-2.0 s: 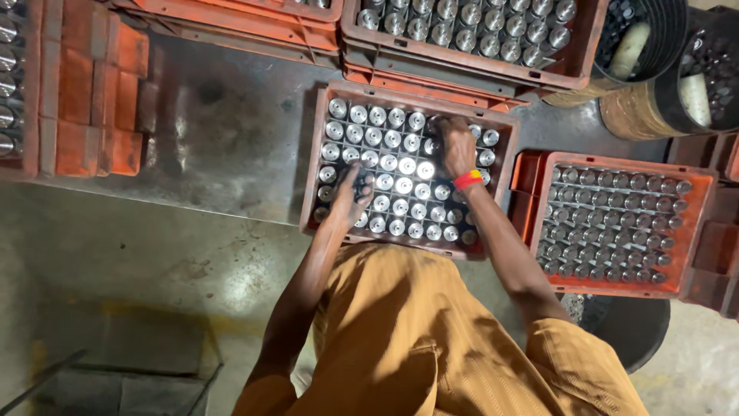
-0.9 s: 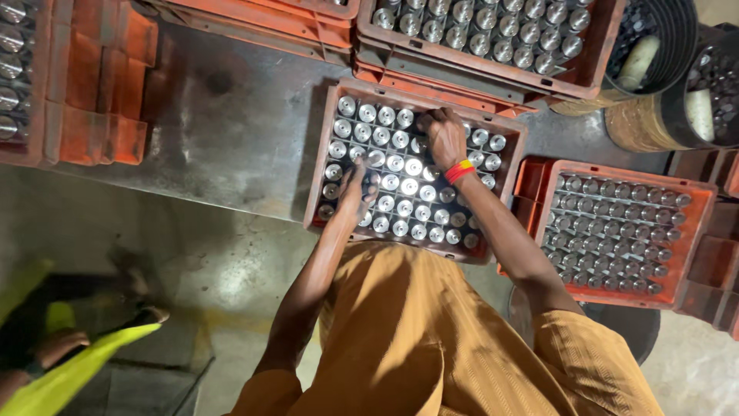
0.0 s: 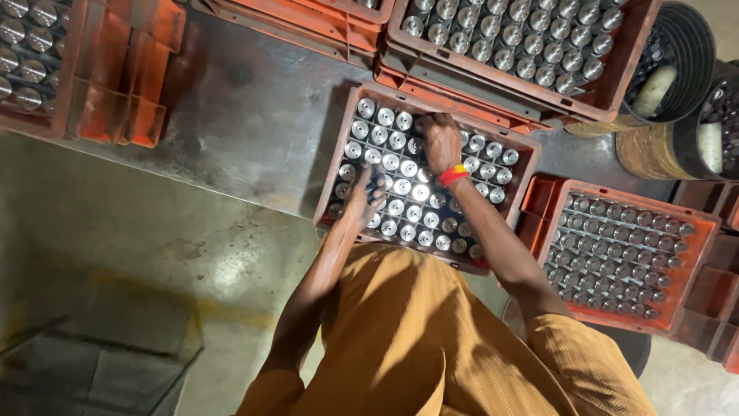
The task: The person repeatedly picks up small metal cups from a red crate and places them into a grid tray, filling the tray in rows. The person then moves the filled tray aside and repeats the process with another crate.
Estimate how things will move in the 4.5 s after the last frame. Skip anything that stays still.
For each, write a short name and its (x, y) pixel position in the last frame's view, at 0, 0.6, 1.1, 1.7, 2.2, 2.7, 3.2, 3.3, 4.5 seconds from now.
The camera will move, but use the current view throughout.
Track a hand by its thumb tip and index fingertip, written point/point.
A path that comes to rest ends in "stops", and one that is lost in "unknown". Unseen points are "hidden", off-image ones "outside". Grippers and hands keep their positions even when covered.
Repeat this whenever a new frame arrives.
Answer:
handful of small black caps: (374, 187) (386, 188) (349, 191) (358, 196) (356, 192) (343, 186) (326, 192) (320, 196) (322, 201)
left hand: (368, 167)/(378, 170) (387, 175)/(380, 161) (341, 166)/(350, 173) (354, 177)/(363, 171) (353, 173)/(361, 166) (337, 170)/(347, 171) (314, 175)/(324, 181) (307, 181)/(318, 185) (311, 184)/(321, 190)
right hand: (428, 129)/(423, 120) (393, 177)/(388, 168) (407, 128)/(402, 119) (386, 151)/(386, 145) (386, 120)/(388, 105) (379, 133)/(379, 122) (375, 106)/(365, 95) (371, 122)/(367, 107) (364, 178)/(354, 174)

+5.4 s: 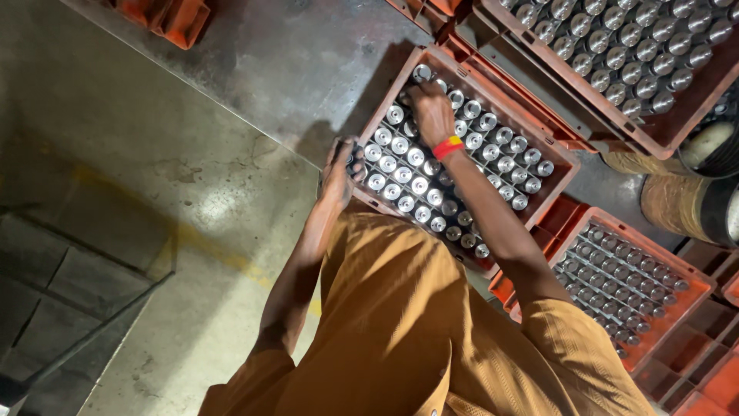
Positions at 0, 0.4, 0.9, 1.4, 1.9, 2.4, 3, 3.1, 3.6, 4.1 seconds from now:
handful of small black caps: (353, 161) (375, 145) (376, 157) (388, 165) (385, 166) (388, 167) (403, 169) (407, 178) (391, 177) hidden
left hand: (350, 142)/(355, 141) (382, 138)/(384, 133) (374, 134)/(380, 136) (394, 145)/(398, 144) (387, 143)/(401, 145) (391, 149)/(396, 151) (413, 162)/(419, 154) (414, 163)/(421, 160) (399, 159)/(406, 162) (382, 168)/(380, 161)
right hand: (415, 101)/(412, 97) (395, 133)/(396, 115) (431, 115)/(424, 104) (424, 147)/(428, 134) (432, 130)/(441, 113) (454, 145)/(457, 137) (428, 161)/(437, 144) (423, 171)/(424, 161) (465, 157)/(464, 139) (617, 172)/(628, 162)

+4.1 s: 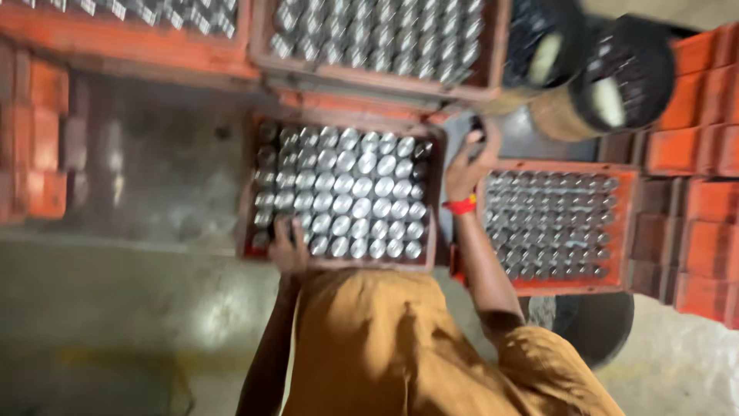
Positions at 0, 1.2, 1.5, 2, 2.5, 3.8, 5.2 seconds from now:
handful of small black caps: hidden hidden hidden (562, 57) (348, 178) (321, 220) (335, 223)
left hand: (295, 220)/(292, 214) (278, 208)/(257, 204) (286, 203)/(269, 199) (317, 202)/(302, 194) (329, 165)/(350, 161) (316, 199)/(324, 200) (333, 201)/(347, 202)
right hand: (472, 126)/(478, 111) (472, 30)/(480, 8) (481, 15)/(491, 14) (596, 16)/(576, 22) (360, 150)/(357, 157) (371, 169)/(375, 159) (408, 183)/(410, 175)

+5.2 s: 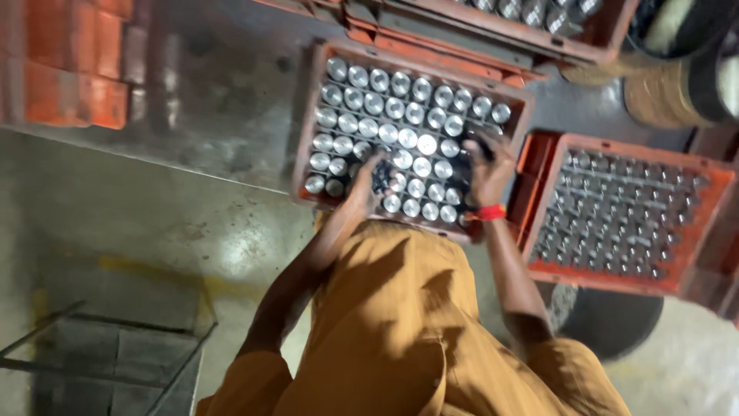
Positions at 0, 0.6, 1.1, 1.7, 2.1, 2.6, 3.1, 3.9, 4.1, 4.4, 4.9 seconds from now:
handful of small black caps: (383, 177) (388, 145) (395, 156) (394, 176) (395, 180) (397, 182) (398, 182) (409, 152) (398, 149) stops
left hand: (385, 153)/(398, 157) (398, 130)/(406, 123) (395, 131)/(409, 139) (404, 158)/(413, 154) (398, 159)/(408, 167) (401, 161)/(408, 166) (406, 159)/(413, 168) (422, 141)/(425, 138) (402, 130)/(415, 133) (408, 129)/(413, 132) (410, 130)/(418, 129)
right hand: (469, 146)/(473, 137) (464, 120)/(470, 112) (491, 127)/(493, 118) (483, 150)/(490, 135) (473, 174)/(475, 168) (488, 163)/(489, 150) (458, 173)/(460, 164) (435, 145)/(436, 133) (458, 138)/(461, 122) (462, 135)/(452, 124) (451, 135)/(450, 119)

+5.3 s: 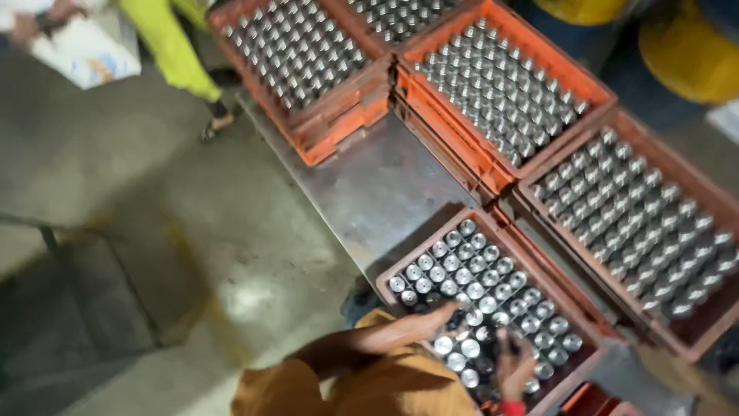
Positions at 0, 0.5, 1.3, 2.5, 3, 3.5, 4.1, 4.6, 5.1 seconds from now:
handful of small black caps: (455, 319) (451, 324) (443, 351) (445, 340) (424, 317) (423, 310) (434, 305) (422, 296) (419, 300)
left hand: (464, 307)/(470, 306) (464, 304)/(467, 317) (460, 329)/(443, 316) (453, 329)/(461, 315) (435, 297)/(440, 306) (429, 300)/(434, 298) (440, 294)/(441, 284) (431, 282)/(434, 281) (427, 292)/(430, 283)
right hand: (501, 332)/(501, 329) (496, 331)/(500, 328) (447, 354)/(454, 349) (464, 329)/(462, 324) (472, 317)/(474, 303) (462, 308)/(466, 298) (447, 297)/(448, 292) (461, 276)/(455, 268) (440, 287)/(443, 279)

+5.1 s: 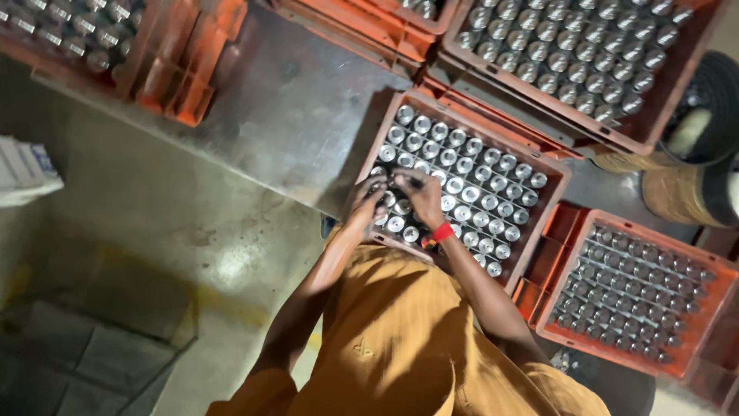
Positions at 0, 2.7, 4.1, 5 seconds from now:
handful of small black caps: hidden (698, 113) (403, 214) (440, 241)
left hand: (384, 188)/(384, 178) (372, 155)/(366, 153) (404, 200)/(411, 203) (457, 238)/(461, 236)
right hand: (394, 178)/(394, 169) (730, 89)/(706, 93) (470, 224)/(472, 214) (477, 254)/(489, 236)

